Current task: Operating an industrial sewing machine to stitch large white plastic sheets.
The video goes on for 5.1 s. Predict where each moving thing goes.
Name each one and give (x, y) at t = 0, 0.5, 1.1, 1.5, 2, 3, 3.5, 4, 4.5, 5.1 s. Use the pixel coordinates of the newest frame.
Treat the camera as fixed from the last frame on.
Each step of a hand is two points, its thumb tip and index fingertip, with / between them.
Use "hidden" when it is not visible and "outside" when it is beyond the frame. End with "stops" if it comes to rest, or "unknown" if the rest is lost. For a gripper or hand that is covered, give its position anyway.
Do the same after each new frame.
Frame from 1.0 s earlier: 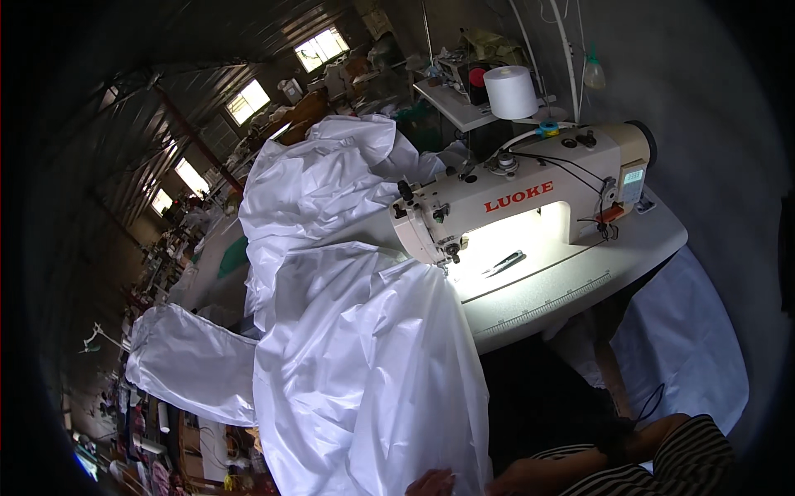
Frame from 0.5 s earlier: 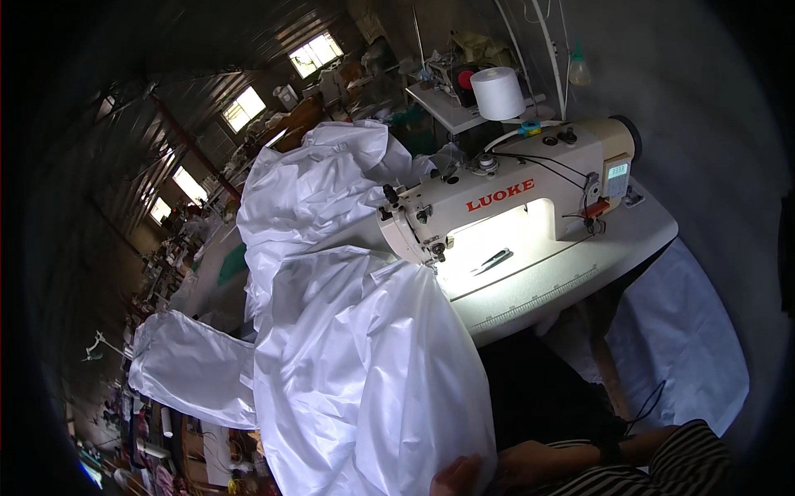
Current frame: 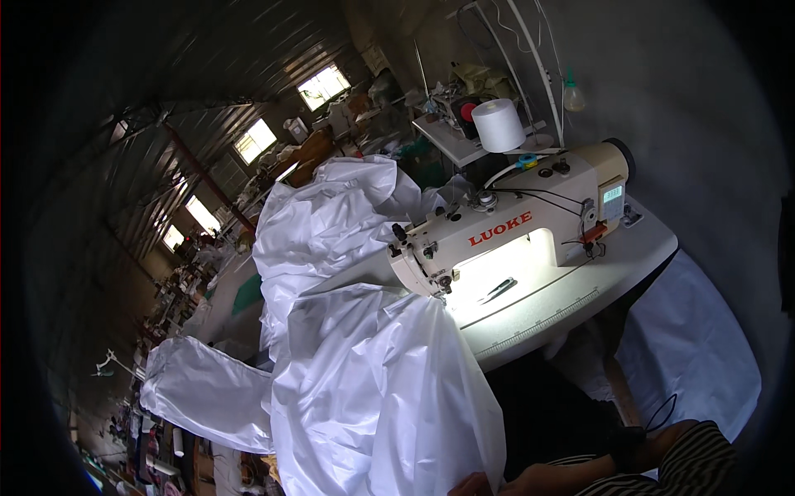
large white plastic sheet: (379, 387) (371, 373) (364, 352) (357, 335) (360, 338) (369, 351) stops
left hand: (482, 483)/(483, 478) (499, 472)/(498, 473) (477, 426)/(476, 425) (459, 371)/(458, 373) (466, 402)/(458, 394) (435, 461)/(431, 466) (470, 468)/(466, 467) (420, 462)/(421, 460) (464, 445)/(460, 437) (430, 451)/(436, 458)
right hand: outside (479, 409)/(466, 415) (474, 387)/(472, 367) (460, 345)/(460, 335) (472, 367)/(478, 346) (478, 423)/(478, 421) (505, 492)/(507, 486) (506, 414)/(506, 418) (509, 419)/(502, 424) (476, 428)/(469, 430)

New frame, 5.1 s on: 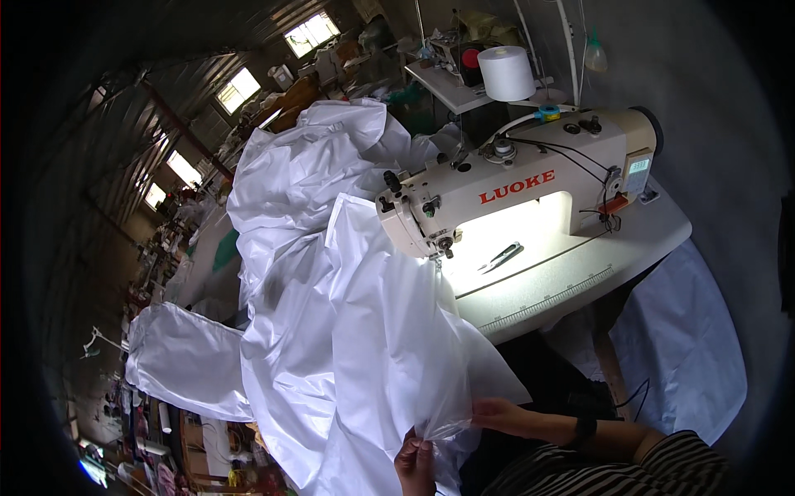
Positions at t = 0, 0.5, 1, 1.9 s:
left hand: (423, 441)/(430, 447) (403, 441)/(413, 440) (410, 450)/(409, 449) (426, 449)/(422, 442)
right hand: (471, 413)/(463, 413) (524, 408)/(522, 406) (532, 406)/(534, 400) (505, 443)/(508, 437)

